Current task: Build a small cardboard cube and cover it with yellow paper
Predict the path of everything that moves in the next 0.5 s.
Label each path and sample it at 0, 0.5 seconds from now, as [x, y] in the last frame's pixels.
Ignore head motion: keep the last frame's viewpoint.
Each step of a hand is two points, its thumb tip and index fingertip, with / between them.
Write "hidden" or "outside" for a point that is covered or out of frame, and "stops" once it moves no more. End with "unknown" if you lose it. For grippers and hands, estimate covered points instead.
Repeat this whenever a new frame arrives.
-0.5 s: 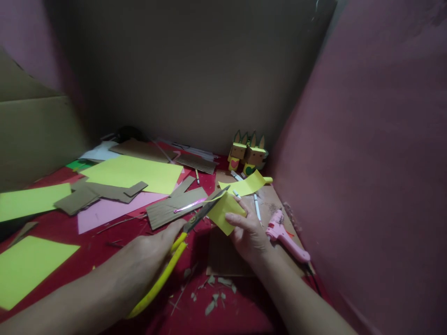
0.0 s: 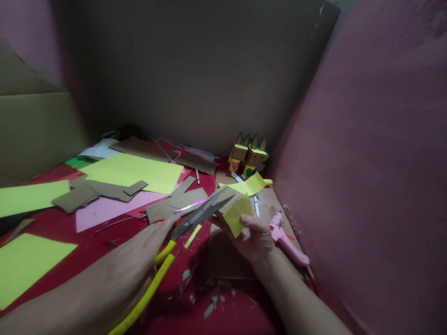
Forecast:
cardboard cube with yellow paper: [234, 211] [221, 214]
right hand: [240, 217]/[233, 189] [235, 210]/[222, 202]

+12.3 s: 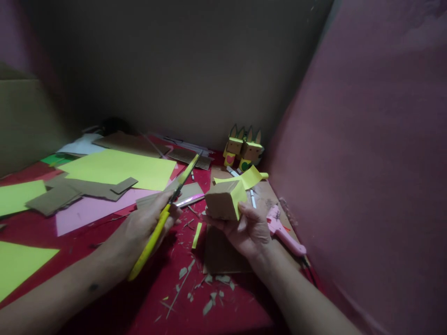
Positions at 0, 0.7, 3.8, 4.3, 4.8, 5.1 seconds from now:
cardboard cube with yellow paper: [226, 200] [215, 210] [229, 196] [240, 191] [241, 193] [247, 192]
yellow-handled scissors: [166, 210] [172, 216] [162, 215] [174, 219] [185, 223] [200, 226]
left hand: [177, 213]/[177, 196] [203, 229]/[199, 204] [184, 218]/[184, 223] unknown
right hand: [237, 204]/[229, 183] [204, 235]/[224, 187] [240, 199]/[237, 183] [243, 199]/[242, 181] [239, 202]/[242, 178] [240, 199]/[248, 179]

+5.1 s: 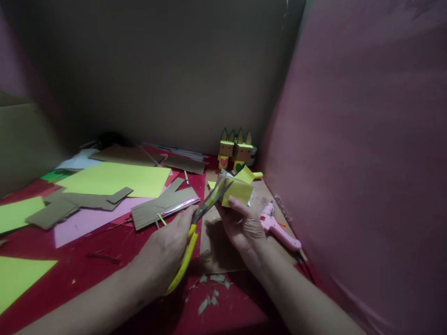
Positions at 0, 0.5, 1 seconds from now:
left hand: [190, 234]/[201, 204] [200, 234]/[209, 213] [194, 235]/[205, 220]
right hand: [228, 199]/[237, 179] [221, 202]/[230, 182] [218, 206]/[228, 182]

